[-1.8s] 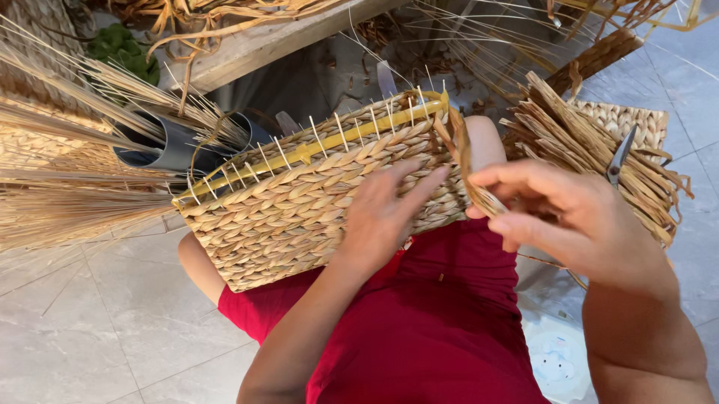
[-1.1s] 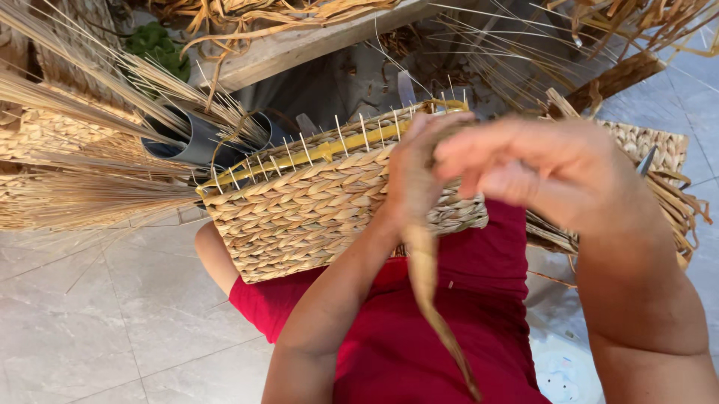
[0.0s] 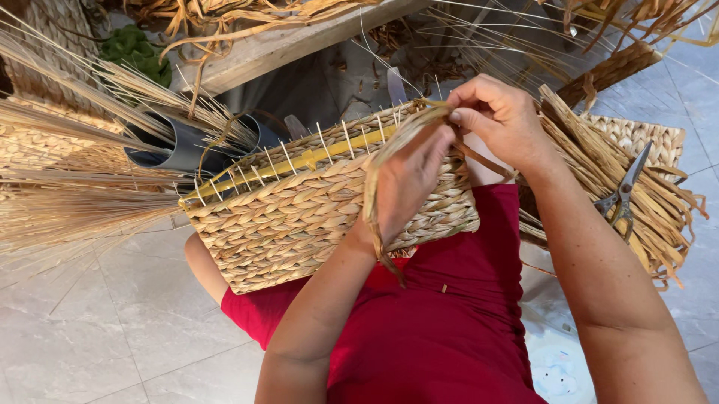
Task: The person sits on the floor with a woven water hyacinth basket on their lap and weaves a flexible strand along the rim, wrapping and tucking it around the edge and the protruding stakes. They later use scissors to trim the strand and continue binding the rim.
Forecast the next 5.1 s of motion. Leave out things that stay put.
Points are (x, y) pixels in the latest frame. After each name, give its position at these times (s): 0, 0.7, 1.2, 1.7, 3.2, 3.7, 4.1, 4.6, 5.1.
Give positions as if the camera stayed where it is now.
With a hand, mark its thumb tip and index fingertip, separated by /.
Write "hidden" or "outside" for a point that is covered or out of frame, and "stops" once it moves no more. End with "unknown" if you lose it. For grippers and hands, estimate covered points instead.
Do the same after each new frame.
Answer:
long dried water hyacinth strand: (371, 185) (316, 233) (298, 225) (294, 216) (351, 227) (382, 205) (389, 200) (284, 216) (296, 125)
left hand: (451, 139)/(449, 117) (385, 169)/(386, 157) (460, 161)/(474, 130) (397, 157)/(391, 150) (447, 149)/(444, 130) (375, 156)/(362, 151) (408, 206)/(376, 167) (375, 172)/(366, 158) (406, 134)/(397, 134)
right hand: (456, 112)/(451, 105) (437, 116)/(449, 114) (440, 112)/(440, 111) (454, 103)/(445, 96) (442, 119)/(441, 110) (433, 119)/(436, 113) (438, 122)/(441, 110) (429, 157)/(420, 127) (437, 125)/(440, 116)

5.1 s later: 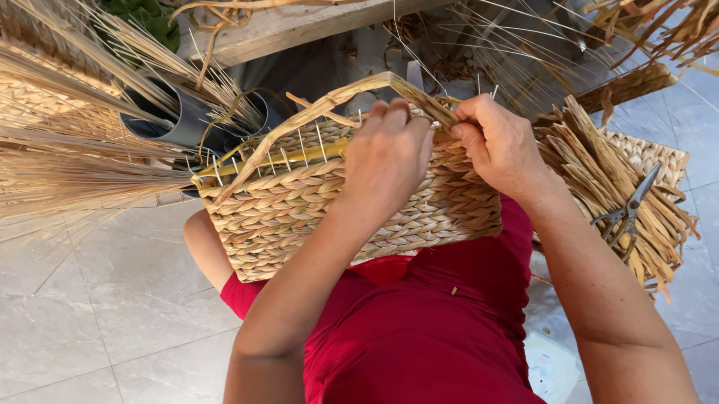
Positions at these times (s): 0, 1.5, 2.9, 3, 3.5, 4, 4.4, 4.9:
long dried water hyacinth strand: (315, 110) (347, 197) (304, 199) (303, 197) (307, 223) (300, 223) (293, 193) (268, 85)
left hand: (430, 131)/(421, 130) (340, 207)/(333, 204) (426, 124)/(424, 111) (429, 121)/(427, 107) (423, 155)/(416, 132) (394, 185)/(382, 151) (377, 173)/(385, 155) (409, 141)/(396, 141)
right hand: (458, 125)/(464, 116) (443, 129)/(453, 123) (443, 128)/(447, 119) (445, 128)/(447, 117) (433, 129)/(426, 121) (430, 130)/(437, 122) (430, 141)/(426, 126) (421, 132)/(424, 120)

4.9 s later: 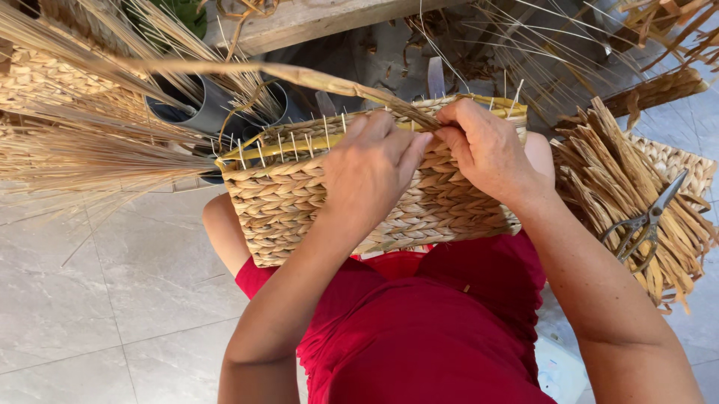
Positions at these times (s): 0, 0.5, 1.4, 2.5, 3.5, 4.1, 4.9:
woven water hyacinth basket with yellow rim: (371, 185) (372, 186) (374, 184) (378, 182) (375, 185) (354, 185) (352, 187)
long dried water hyacinth strand: (292, 75) (330, 133) (297, 177) (298, 182) (298, 190) (313, 177) (313, 177)
left hand: (430, 137)/(416, 136) (432, 153)/(432, 141) (379, 173)/(358, 152) (412, 117)/(421, 111) (346, 167)/(340, 166) (221, 162)/(191, 140) (206, 182)/(201, 169)
right hand: (441, 128)/(445, 117) (449, 127)/(442, 118) (432, 123)/(440, 116) (431, 127)/(435, 117) (413, 132)/(419, 126) (597, 157)/(593, 152) (647, 207)/(667, 211)

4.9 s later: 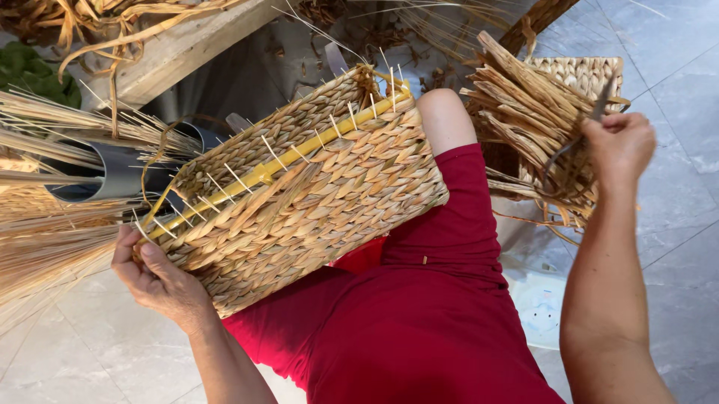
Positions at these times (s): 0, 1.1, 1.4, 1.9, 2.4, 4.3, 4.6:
woven water hyacinth basket with yellow rim: (298, 196) (302, 194) (295, 192) (294, 190) (294, 189) (305, 183) (307, 181)
metal scissors: (584, 135) (590, 88) stops
long pale water hyacinth strand: hidden hidden (542, 115) (539, 154) (534, 153) outside (193, 264)
left hand: (143, 245)/(136, 234) (148, 231)/(132, 218) (172, 240)/(153, 229) (311, 216)/(314, 205) (422, 218)/(425, 200) (52, 303)/(8, 283) (315, 147)/(311, 126)
right hand: (586, 117)/(606, 115) (529, 120)/(541, 119) (551, 122)/(548, 117) (523, 153)/(535, 146) (539, 149)/(532, 141) (416, 121)/(409, 117) (330, 119)/(327, 107)

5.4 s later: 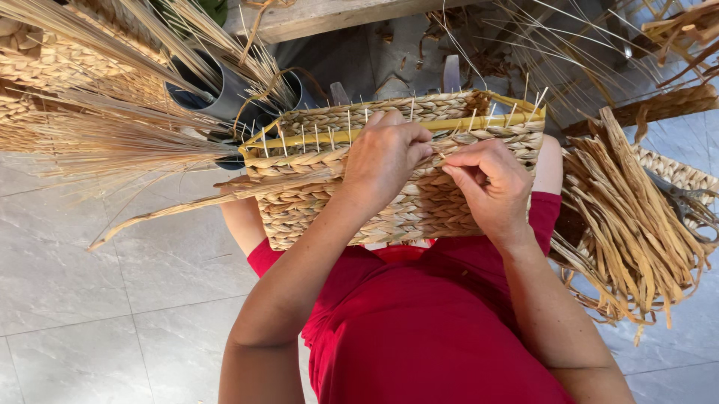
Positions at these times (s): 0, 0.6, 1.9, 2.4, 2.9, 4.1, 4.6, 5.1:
long pale water hyacinth strand: (253, 194) (309, 219) (285, 221) (311, 233) (353, 205) (248, 140) (286, 113) (262, 142)
left hand: (429, 151)/(425, 139) (428, 172)/(423, 140) (401, 151)/(386, 146) (426, 153)/(426, 147) (358, 155)/(347, 156) (391, 165)/(380, 146) (392, 161)/(391, 154) (399, 138)/(389, 105)
right hand: (448, 165)/(454, 160) (440, 119)/(443, 114) (420, 136)/(423, 122) (432, 130)/(428, 118) (417, 132)/(424, 125) (407, 135)/(408, 124) (407, 137)/(409, 131) (432, 156)/(415, 138)

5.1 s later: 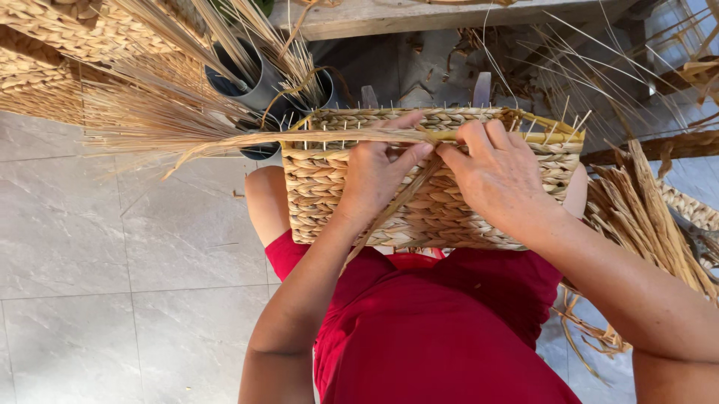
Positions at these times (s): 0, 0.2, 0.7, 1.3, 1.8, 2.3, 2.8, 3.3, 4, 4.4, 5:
long pale water hyacinth strand: (292, 137) (219, 165) (285, 257) (336, 268) (372, 242) (409, 172) hidden hidden (385, 179) (291, 247) (269, 165)
left hand: (428, 148)/(422, 115) (430, 152)/(429, 133) (433, 158)/(434, 143) (436, 166)/(433, 149) (438, 164)/(434, 147) (434, 162)/(428, 147) (408, 166)/(413, 151) (408, 167)/(410, 153) (350, 203)/(353, 208) (100, 377)/(66, 353) (363, 161)/(372, 144)
right hand: (458, 169)/(443, 150) (452, 165)/(451, 151) (438, 138)/(424, 139) (434, 149)/(423, 151) (452, 139)/(434, 139) (444, 144)/(430, 143) (451, 118)/(444, 116) (430, 143)/(416, 145) (430, 147)/(418, 147) (429, 126)/(418, 124) (468, 144)/(470, 139)

